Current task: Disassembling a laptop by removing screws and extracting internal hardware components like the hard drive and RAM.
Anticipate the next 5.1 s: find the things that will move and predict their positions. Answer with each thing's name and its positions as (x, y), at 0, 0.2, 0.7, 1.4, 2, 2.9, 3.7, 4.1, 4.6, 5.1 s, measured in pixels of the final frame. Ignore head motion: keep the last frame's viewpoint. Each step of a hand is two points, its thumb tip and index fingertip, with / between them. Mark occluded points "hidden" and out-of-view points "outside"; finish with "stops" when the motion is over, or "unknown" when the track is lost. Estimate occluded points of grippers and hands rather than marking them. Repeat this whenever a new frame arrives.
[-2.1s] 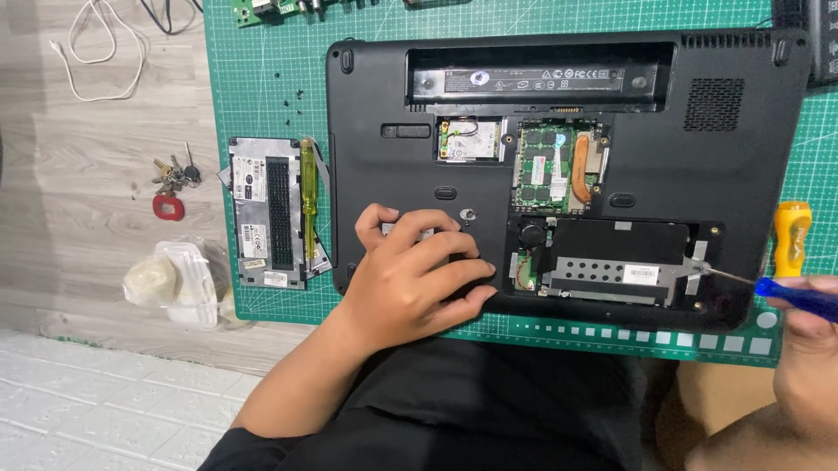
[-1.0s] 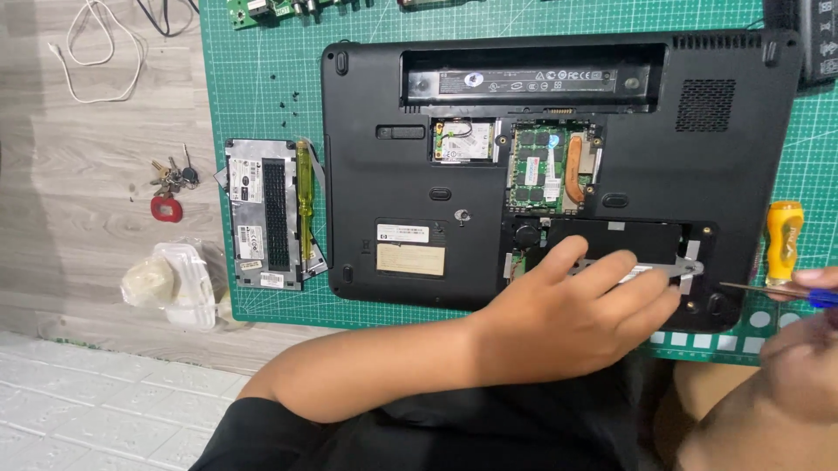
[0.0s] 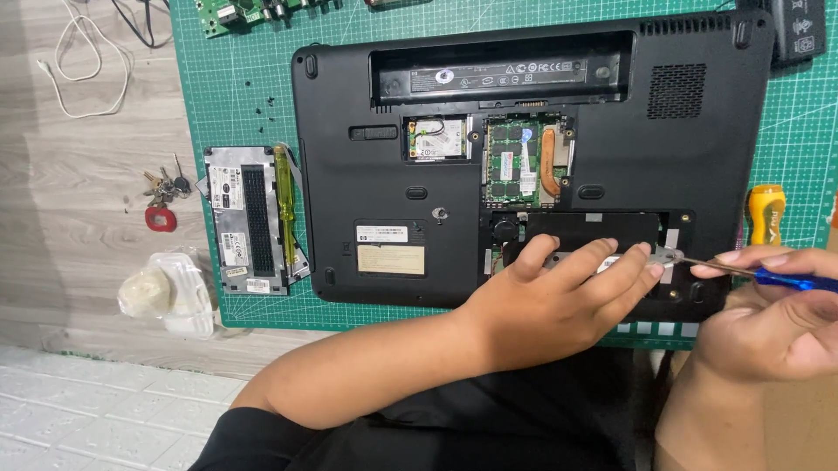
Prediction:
blue-handled screwdriver: (762, 275) (759, 277) (735, 284) (764, 281) (764, 307) (724, 432) (730, 408) (680, 394) (654, 389) (641, 391)
left hand: (620, 285)/(654, 256) (620, 284)/(654, 257) (622, 284)/(656, 253) (619, 283)/(652, 256) (618, 287)/(650, 258) (605, 351)/(615, 340) (576, 361)/(586, 366) (575, 334)/(578, 332) stops
right hand: (834, 306)/(788, 264) (823, 308)/(796, 267) (764, 306)/(807, 290) (791, 291)/(800, 268) (694, 280)/(705, 244) (681, 390)/(648, 358) (664, 420)/(669, 418) (707, 444)/(712, 426) (673, 440)/(652, 414) (649, 451)/(634, 408)

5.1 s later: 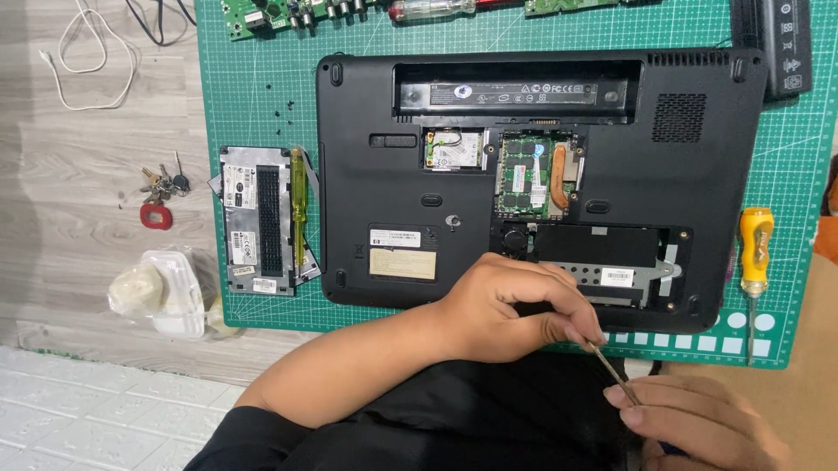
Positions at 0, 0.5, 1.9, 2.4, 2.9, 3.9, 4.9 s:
blue-handled screwdriver: (632, 396) (653, 403) (736, 304) (718, 302) (720, 285) (728, 291) (692, 311)
left hand: (586, 338)/(586, 333) (581, 324)/(589, 314) (607, 318)/(649, 281) (606, 318)/(649, 279) (603, 319)/(647, 281) (610, 316)/(658, 280) (546, 324)/(564, 306)
right hand: (639, 453)/(626, 412) (664, 457)/(689, 427) (750, 328)/(808, 316) (730, 326)/(759, 312) (741, 300)/(775, 276) (741, 313)/(789, 274) (730, 322)/(747, 328)

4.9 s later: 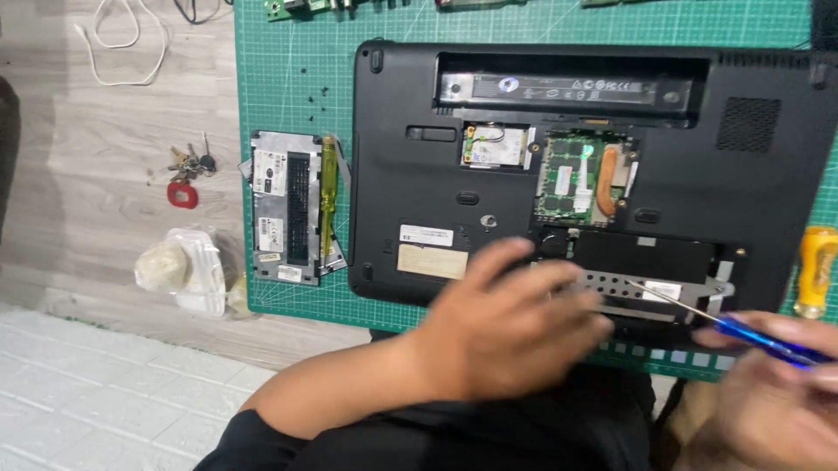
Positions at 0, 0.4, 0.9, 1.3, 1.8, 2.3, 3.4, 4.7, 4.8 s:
blue-handled screwdriver: (727, 326) (532, 280) (536, 288) (536, 319) (536, 323) (534, 319) (537, 340) (613, 327) (613, 329)
left hand: (576, 331)/(600, 314) (446, 252)/(442, 221) (453, 256)/(456, 219) (460, 282)/(464, 263) (454, 289)/(453, 280) (457, 283)/(458, 278) (466, 280)/(464, 269) (468, 278)/(462, 259) (469, 278)/(461, 259)
right hand: (769, 340)/(788, 348) (548, 308)/(560, 329) (553, 317)/(566, 340) (559, 356)/(578, 355) (561, 359)/(582, 357) (560, 350)/(577, 349) (539, 370)/(561, 370) (616, 334)/(677, 342) (610, 338)/(671, 344)

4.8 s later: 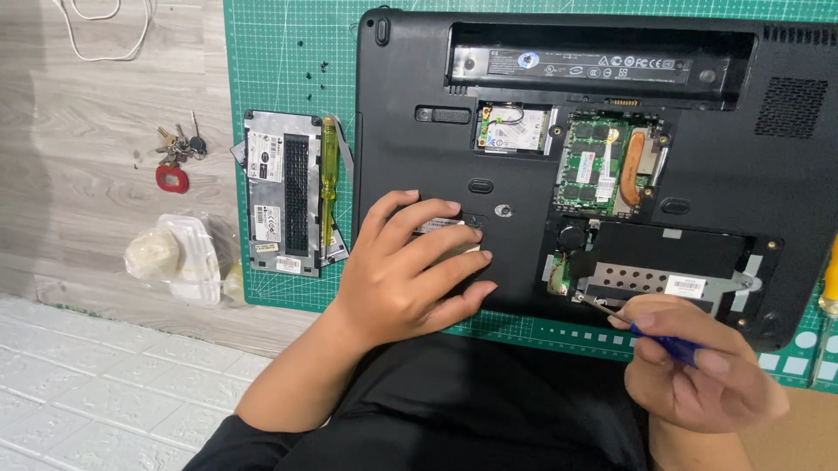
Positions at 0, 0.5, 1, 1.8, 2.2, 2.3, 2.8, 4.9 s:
blue-handled screwdriver: (648, 331) (643, 342) (626, 339) (626, 335) (629, 333) (630, 334) (629, 333) (725, 364)
left hand: (491, 276)/(483, 255) (494, 276)/(489, 257) (533, 317)/(539, 302) (546, 311)/(572, 300) (546, 309)/(570, 300) (546, 310)/(570, 300) (546, 311)/(569, 301) (450, 271)/(451, 246)
right hand: (643, 339)/(717, 351) (630, 359)/(696, 377) (627, 359)/(652, 361) (614, 356)/(652, 350) (631, 371)/(667, 330) (629, 375)/(674, 320) (657, 394)/(650, 361) (741, 418)/(744, 369)

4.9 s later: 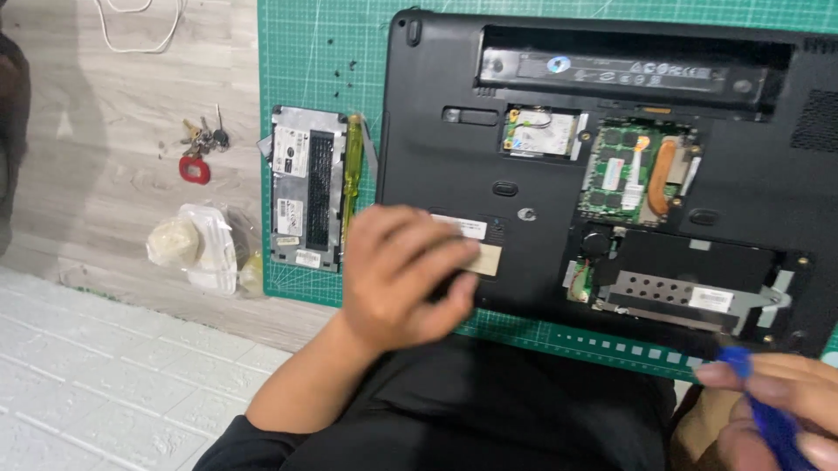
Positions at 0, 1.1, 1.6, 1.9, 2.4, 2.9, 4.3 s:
blue-handled screwdriver: (746, 378) (726, 299) (710, 300) (709, 301) (706, 298) (705, 292) (726, 279)
long laptop cover panel with labels: (308, 188) (308, 188) (308, 188) (308, 188) (308, 188) (308, 188) (319, 201)
left hand: (472, 271)/(476, 246) (475, 257)/(487, 226) (491, 232)/(490, 220) (493, 234)/(491, 222) (491, 233)/(481, 225) (474, 235)/(467, 227) (311, 196)/(279, 135)
right hand: (761, 434)/(767, 384) (672, 355)/(743, 346) (665, 351)/(736, 354) (665, 355)/(732, 353) (660, 351)/(718, 348) (666, 346)/(713, 332) (712, 359)/(742, 329)

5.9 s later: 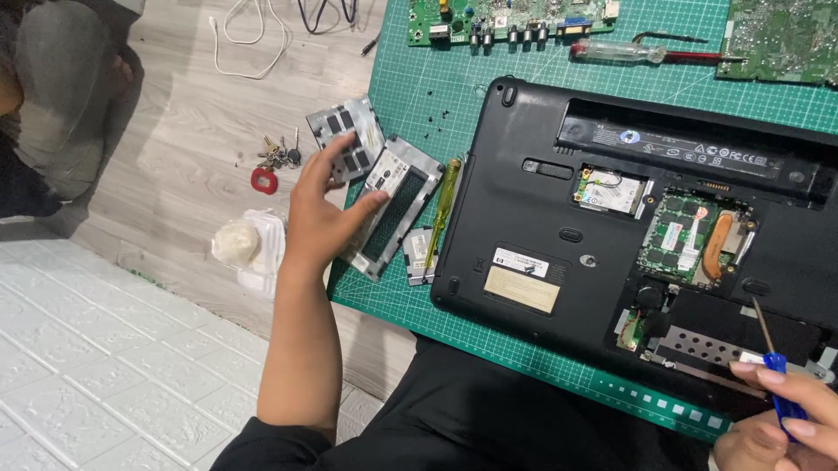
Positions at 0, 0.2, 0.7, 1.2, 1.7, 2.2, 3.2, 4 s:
blue-handled screwdriver: (775, 365) (776, 367) (777, 376) outside outside (651, 450) (531, 392) (562, 406)
long laptop cover panel with labels: (390, 209) (387, 191) (398, 185) stops
square cover panel with six vents: (347, 137) (338, 124) (370, 183) (384, 185) stops
small silver cover panel: (420, 255) (420, 255) (420, 255) (420, 255) (416, 242) (415, 265) (417, 284) (411, 308)
left hand: (386, 199)/(353, 136) (377, 175)/(348, 123) (374, 198)/(366, 171) (376, 243)/(376, 226) (408, 312)/(404, 271) (402, 301)/(410, 276) (422, 312)/(423, 274) (418, 333)/(416, 304)
right hand: (762, 424)/(804, 414) (763, 430)/(803, 415) (766, 443)/(805, 433) outside outside unknown

